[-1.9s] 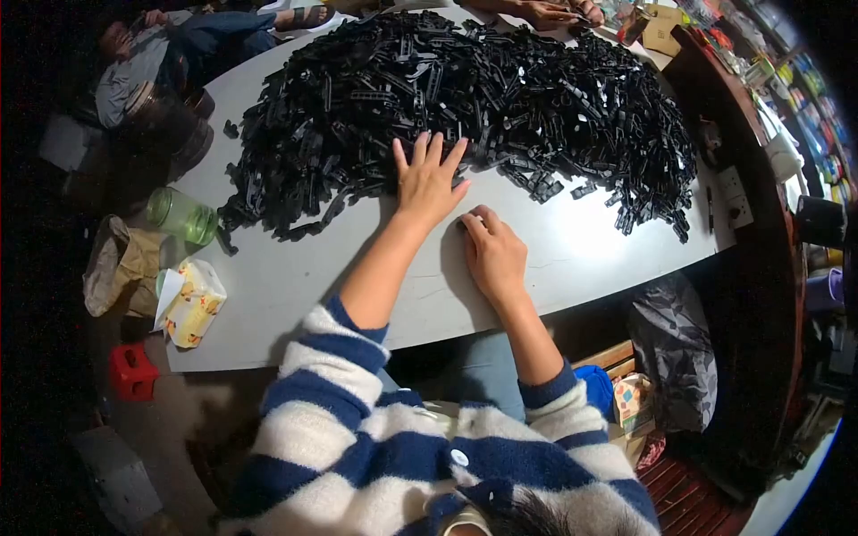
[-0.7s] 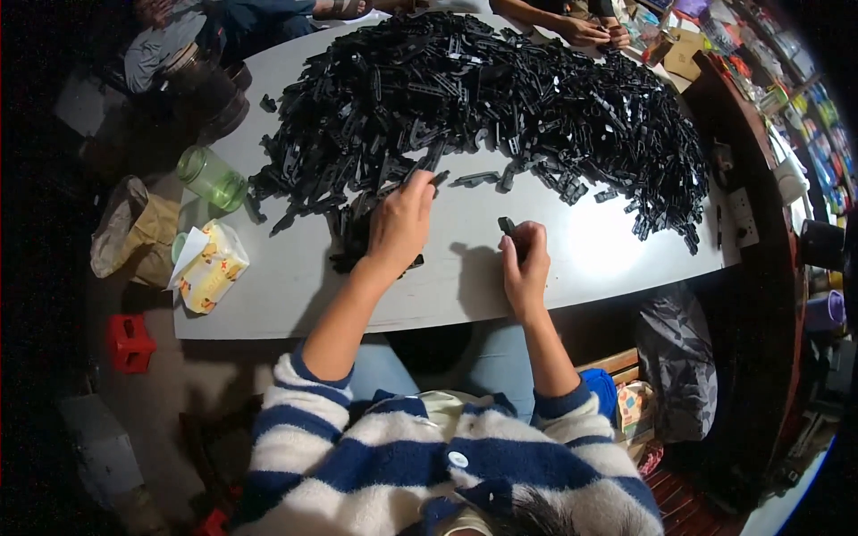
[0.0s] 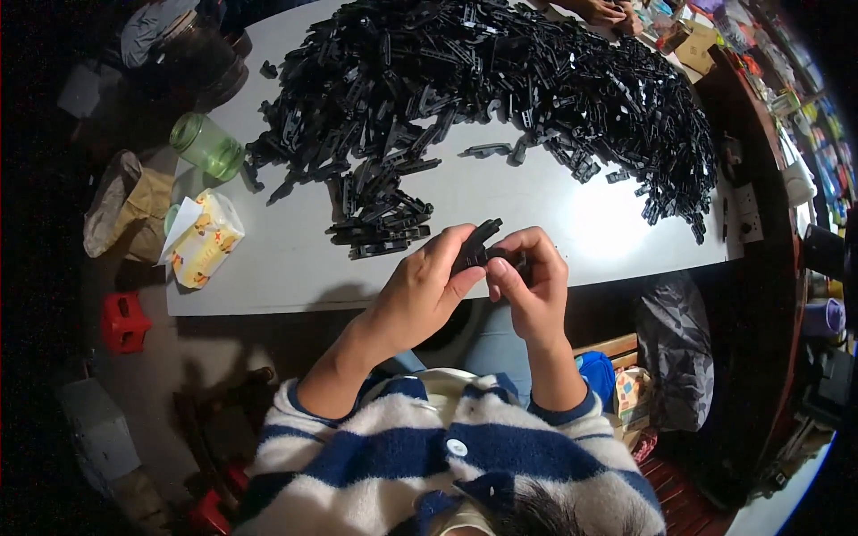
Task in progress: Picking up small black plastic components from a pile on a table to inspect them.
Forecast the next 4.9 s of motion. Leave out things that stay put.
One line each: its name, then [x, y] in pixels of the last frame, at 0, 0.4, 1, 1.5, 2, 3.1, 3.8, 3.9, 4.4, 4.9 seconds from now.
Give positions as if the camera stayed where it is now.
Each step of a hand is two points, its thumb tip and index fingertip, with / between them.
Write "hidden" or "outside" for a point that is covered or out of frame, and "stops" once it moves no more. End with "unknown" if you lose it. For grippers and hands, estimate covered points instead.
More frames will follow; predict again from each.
short black plastic clip: [507, 260] [494, 271] [463, 295] hidden hidden hidden hidden hidden hidden hidden
long black plastic part: [473, 244] [474, 266] [443, 302] hidden hidden hidden hidden hidden hidden hidden
long black plastic part: [382, 248] [382, 248] [382, 248] [376, 263] [376, 274] [417, 283] [427, 326] [427, 329] [437, 345] [430, 348]
short black plastic clip: hidden hidden hidden [413, 190] [442, 234] [451, 291] [464, 320] [465, 321] [467, 336] [460, 344]
short black plastic clip: hidden hidden hidden hidden [465, 265] hidden [468, 363] [469, 365] [466, 373] [463, 383]
left hand: [478, 269]/[473, 228] [475, 286]/[477, 249] [452, 312]/[448, 281] [396, 271]/[380, 251] [377, 283]/[369, 264] [426, 303]/[412, 266] [435, 341]/[428, 320] [433, 345]/[430, 317] [438, 368]/[434, 333] [430, 366]/[431, 337]
right hand: [490, 260]/[500, 251] [494, 274]/[486, 238] [460, 289]/[451, 280] [408, 195]/[422, 181] [450, 216]/[443, 217] [430, 288]/[440, 287] [438, 346]/[451, 317] [439, 345]/[454, 322] [450, 355]/[459, 335] [440, 361]/[452, 346]

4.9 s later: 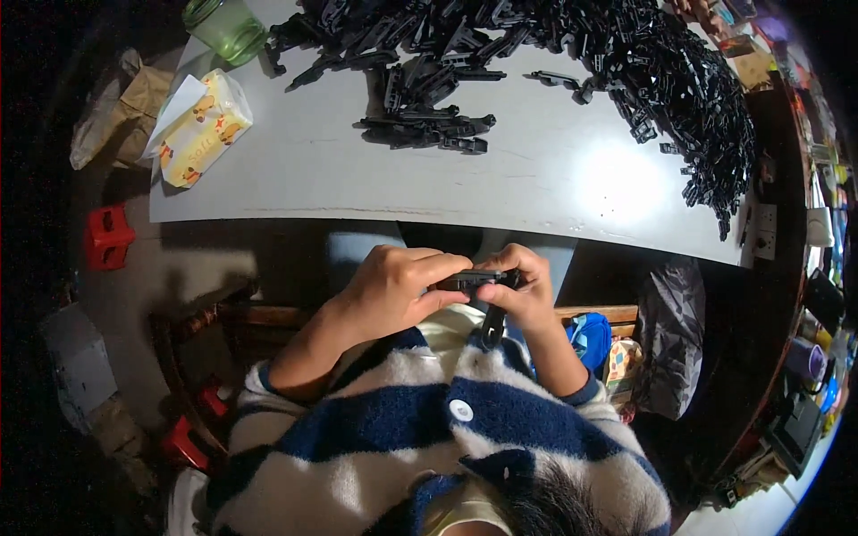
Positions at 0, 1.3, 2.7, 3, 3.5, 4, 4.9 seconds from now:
short black plastic clip: [493, 326] [475, 208] [495, 228] [486, 224] hidden hidden hidden
long black plastic part: [401, 138] [401, 193] [472, 231] [466, 224] hidden hidden hidden
short black plastic clip: [464, 145] [464, 145] [464, 145] [464, 145] [430, 142] [511, 171] [498, 210]
long black plastic part: hidden hidden hidden hidden [404, 113] [431, 121] [463, 189]
left hand: [459, 301]/[467, 267] [408, 167]/[419, 169] [480, 249]/[479, 213] [473, 246]/[466, 213] [415, 116]/[416, 100] [444, 141]/[442, 112] [472, 215]/[463, 175]
right hand: [473, 296]/[486, 281] [476, 202]/[478, 192] [508, 232]/[482, 198] [499, 224]/[478, 199] [426, 165]/[427, 149] [507, 162]/[512, 153] [490, 198]/[490, 195]

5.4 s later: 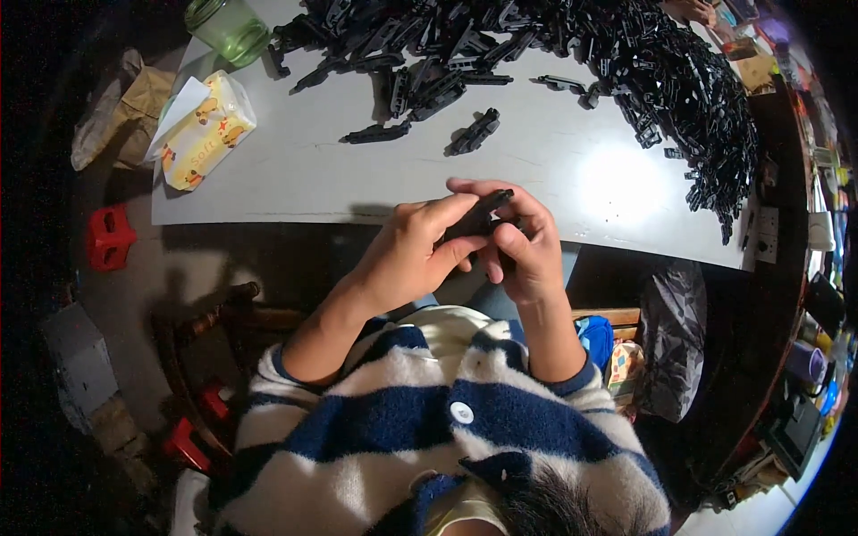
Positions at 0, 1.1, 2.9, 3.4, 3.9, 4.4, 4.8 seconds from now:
long black plastic part: [377, 133] [377, 133] [391, 182] [447, 183] [456, 192] [464, 193] [469, 223]
short black plastic clip: [471, 135] [471, 135] [493, 153] [478, 204] [484, 211] [496, 217] [492, 231]
left hand: [479, 238]/[484, 207] [471, 254]/[475, 213] [402, 173]/[410, 169] [454, 205]/[444, 173] [462, 216]/[453, 175] [464, 222]/[455, 180] [470, 246]/[468, 209]
right hand: [502, 222]/[478, 189] [522, 206]/[498, 206] [489, 155]/[484, 142] [466, 200]/[465, 183] [478, 204]/[496, 161] [475, 210]/[496, 198] [497, 227]/[479, 199]

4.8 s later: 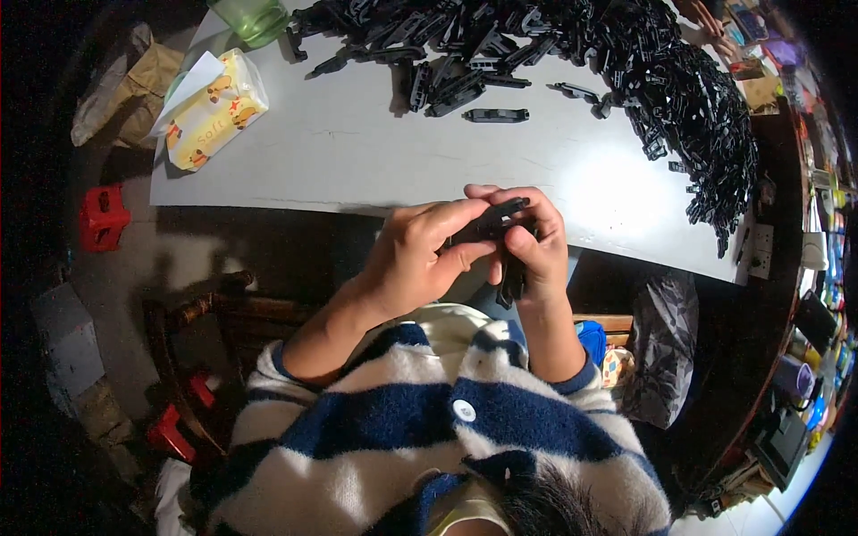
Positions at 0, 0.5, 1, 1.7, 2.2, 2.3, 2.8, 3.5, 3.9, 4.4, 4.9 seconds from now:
long black plastic part: [488, 221] [490, 260] [480, 270] hidden hidden hidden hidden hidden hidden hidden hidden
short black plastic clip: [515, 230] [519, 258] [507, 273] hidden hidden hidden hidden hidden hidden hidden hidden
long black plastic part: [496, 115] [496, 115] [496, 115] [468, 137] [520, 165] [527, 173] [533, 183] [546, 218] [551, 218] hidden hidden
short black plastic clip: hidden hidden hidden [605, 113] [529, 189] [540, 190] [541, 199] [554, 220] [555, 220] hidden hidden
bunch of long black plastic parts: hidden hidden hidden hidden hidden hidden hidden hidden hidden [476, 50] [498, 81]
bunch of short black plastic clips: hidden hidden hidden hidden hidden hidden hidden hidden hidden [636, 111] [598, 100]
left hand: [482, 245]/[483, 208] [484, 281]/[481, 246] [469, 286]/[469, 247] [470, 148]/[474, 138] [517, 195]/[508, 158] [518, 201]/[513, 163] [513, 208]/[517, 165] [534, 235]/[537, 205] [539, 241]/[537, 201] [499, 95]/[505, 44] [511, 125]/[534, 84]
right hand: [515, 227]/[495, 198] [500, 282]/[493, 241] [486, 282]/[481, 254] [593, 125]/[595, 117] [544, 184]/[541, 176] [539, 187]/[539, 180] [537, 201]/[547, 204] [570, 225]/[549, 196] [576, 214]/[557, 198] [640, 158]/[650, 136] [593, 122]/[593, 87]

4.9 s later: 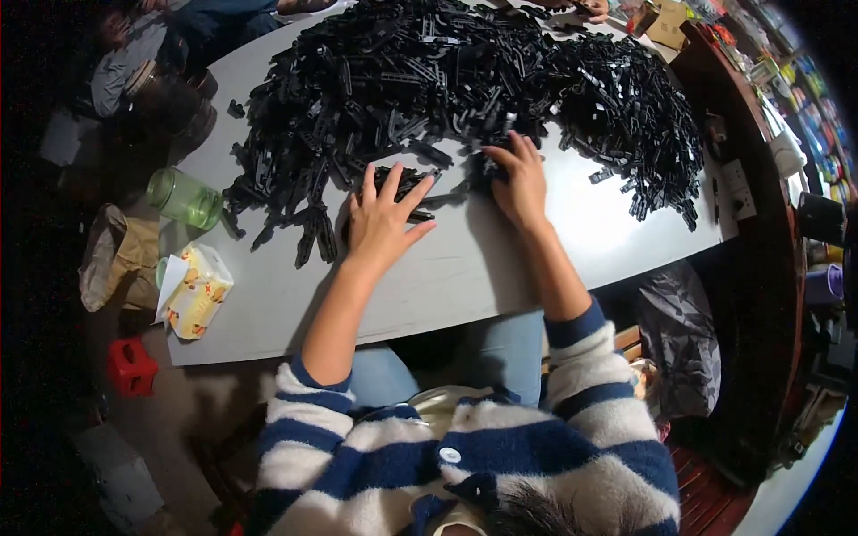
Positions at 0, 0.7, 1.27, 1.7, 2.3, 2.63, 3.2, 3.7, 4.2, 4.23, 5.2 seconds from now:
bunch of long black plastic parts: [395, 194] [345, 249] [330, 257] stops
bunch of short black plastic clips: [493, 161] [416, 231] stops
long black plastic part: hidden hidden [379, 290] [373, 289] [413, 311] [424, 319] [436, 344] hidden hidden hidden hidden
short black plastic clip: hidden hidden [425, 273] [457, 273] [446, 319] [451, 322] [455, 332] hidden hidden hidden hidden
long black plastic part: hidden hidden hidden hidden [337, 291] [337, 291] [337, 291] [334, 282] [338, 297] [341, 297] [387, 328]
short black plastic clip: hidden hidden hidden [438, 244] [438, 244] [438, 244] [438, 244] [438, 244] [447, 269] [444, 272] [407, 332]
left hand: [426, 224]/[428, 180] [336, 263]/[335, 234] [384, 287]/[384, 280] [390, 309]/[383, 296] [420, 331]/[410, 300] [431, 343]/[425, 314] [442, 360]/[426, 337] [363, 298]/[354, 284] [351, 302]/[336, 287] [350, 304]/[337, 288] [407, 336]/[394, 309]
right hand: [504, 179]/[489, 147] [495, 221]/[483, 199] [427, 281]/[427, 264] [457, 278]/[460, 272] [430, 323]/[427, 309] [430, 330]/[442, 274] [456, 339]/[439, 328] [467, 257]/[452, 243] [454, 268]/[452, 261] [450, 271]/[450, 264] [418, 332]/[419, 318]

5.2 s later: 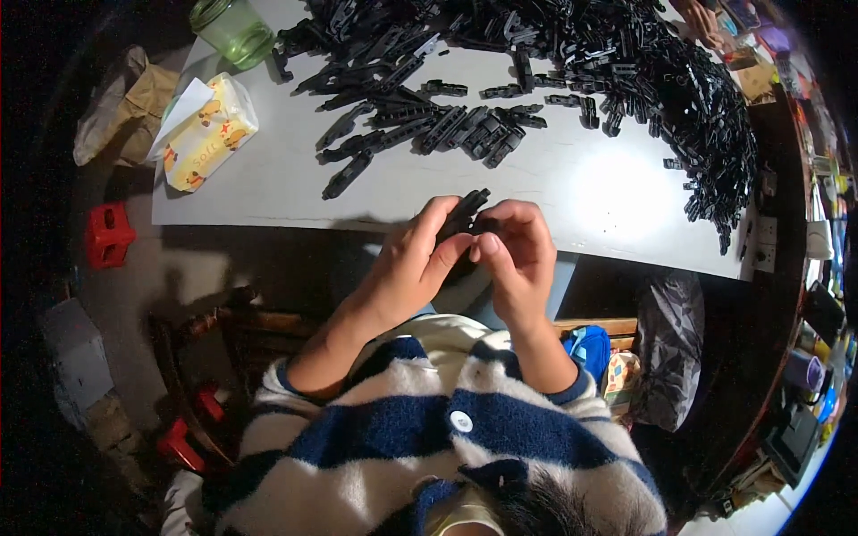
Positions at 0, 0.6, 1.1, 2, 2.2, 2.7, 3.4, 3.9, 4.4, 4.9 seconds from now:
long black plastic part: [460, 216] [476, 236] [476, 245] hidden hidden hidden hidden hidden hidden hidden
short black plastic clip: [485, 228] [489, 247] [494, 244] hidden hidden hidden hidden hidden hidden hidden
long black plastic part: [347, 174] [347, 174] [347, 174] [366, 184] [391, 201] [429, 197] [457, 235] [461, 250] [463, 262] hidden
short black plastic clip: hidden hidden hidden [508, 165] [523, 191] [475, 225] [501, 238] [500, 238] [500, 254] hidden
left hand: [467, 236]/[458, 202] [474, 258]/[474, 218] [478, 268]/[474, 239] [375, 200]/[365, 179] [405, 202]/[404, 196] [444, 217]/[444, 188] [469, 257]/[471, 226] [472, 277]/[471, 229] [473, 287]/[473, 248] [373, 167]/[363, 141]
right hand: [482, 235]/[486, 220] [501, 240]/[495, 201] [501, 248]/[478, 227] [521, 173]/[515, 156] [508, 192]/[507, 166] [476, 219]/[479, 213] [486, 231]/[470, 209] [492, 236]/[478, 225] [497, 256]/[482, 244] [508, 182]/[502, 172]

